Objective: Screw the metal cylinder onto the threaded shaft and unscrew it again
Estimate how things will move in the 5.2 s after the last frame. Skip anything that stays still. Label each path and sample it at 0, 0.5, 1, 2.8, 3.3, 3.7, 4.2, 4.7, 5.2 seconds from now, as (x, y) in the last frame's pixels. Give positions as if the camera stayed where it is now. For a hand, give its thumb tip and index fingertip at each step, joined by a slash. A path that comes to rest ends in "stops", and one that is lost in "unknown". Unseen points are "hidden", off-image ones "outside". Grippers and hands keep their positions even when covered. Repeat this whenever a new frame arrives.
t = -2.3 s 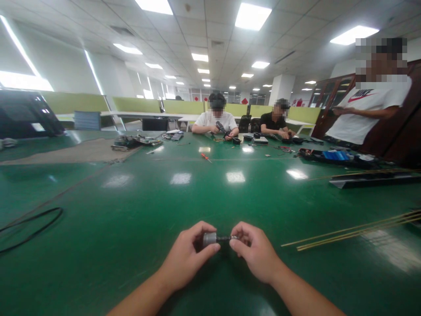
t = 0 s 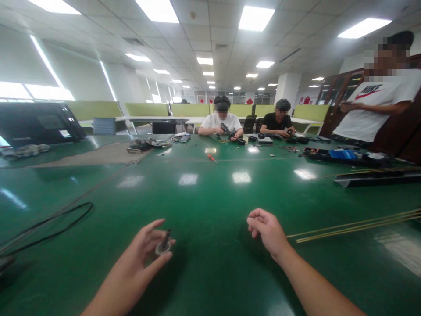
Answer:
right hand: (248, 219)/(250, 222) (248, 220)/(251, 222) (247, 223)/(248, 222) (252, 218)/(246, 221) (251, 219)/(245, 222) (250, 221)/(245, 223) (235, 239)/(235, 218) (234, 243)/(232, 225) (235, 240)/(233, 227)

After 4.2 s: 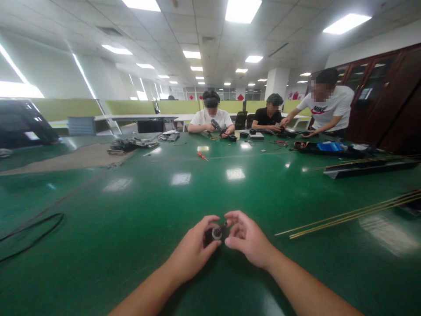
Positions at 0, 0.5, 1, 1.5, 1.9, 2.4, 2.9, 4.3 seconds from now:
left hand: (219, 241)/(221, 220) (222, 243)/(223, 233) stops
right hand: (226, 243)/(226, 220) (225, 247)/(223, 227) (227, 244)/(224, 229) (226, 243)/(227, 239) (226, 243)/(230, 240) (227, 243)/(231, 239) stops

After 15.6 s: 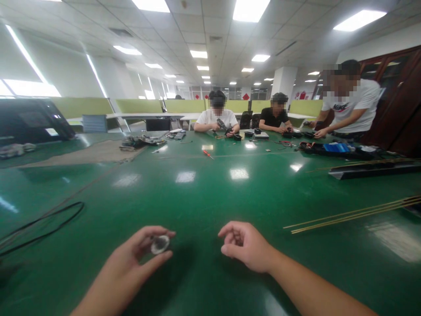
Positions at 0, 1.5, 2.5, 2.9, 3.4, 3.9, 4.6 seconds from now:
metal cylinder with threaded shaft: (160, 244) (217, 232) stops
left hand: (181, 246)/(177, 233) (219, 239)/(220, 231) stops
right hand: (222, 251)/(220, 238) (227, 241)/(221, 236) stops

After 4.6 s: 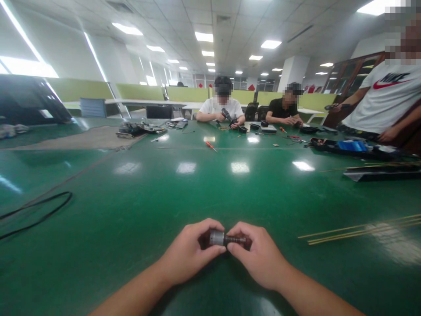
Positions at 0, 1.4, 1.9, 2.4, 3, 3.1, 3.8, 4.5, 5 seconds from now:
left hand: (223, 248)/(224, 238) (222, 247)/(223, 235) (222, 247)/(221, 235) (220, 246)/(220, 235) (220, 244)/(219, 234) (219, 245)/(218, 234) (219, 242)/(217, 232) stops
right hand: (232, 247)/(228, 247) (230, 246)/(229, 245) (230, 244)/(230, 242) (230, 244)/(231, 243) (231, 243)/(232, 243) (231, 243)/(232, 243) (232, 241)/(233, 241) (233, 240)/(235, 241) (234, 239)/(237, 240)

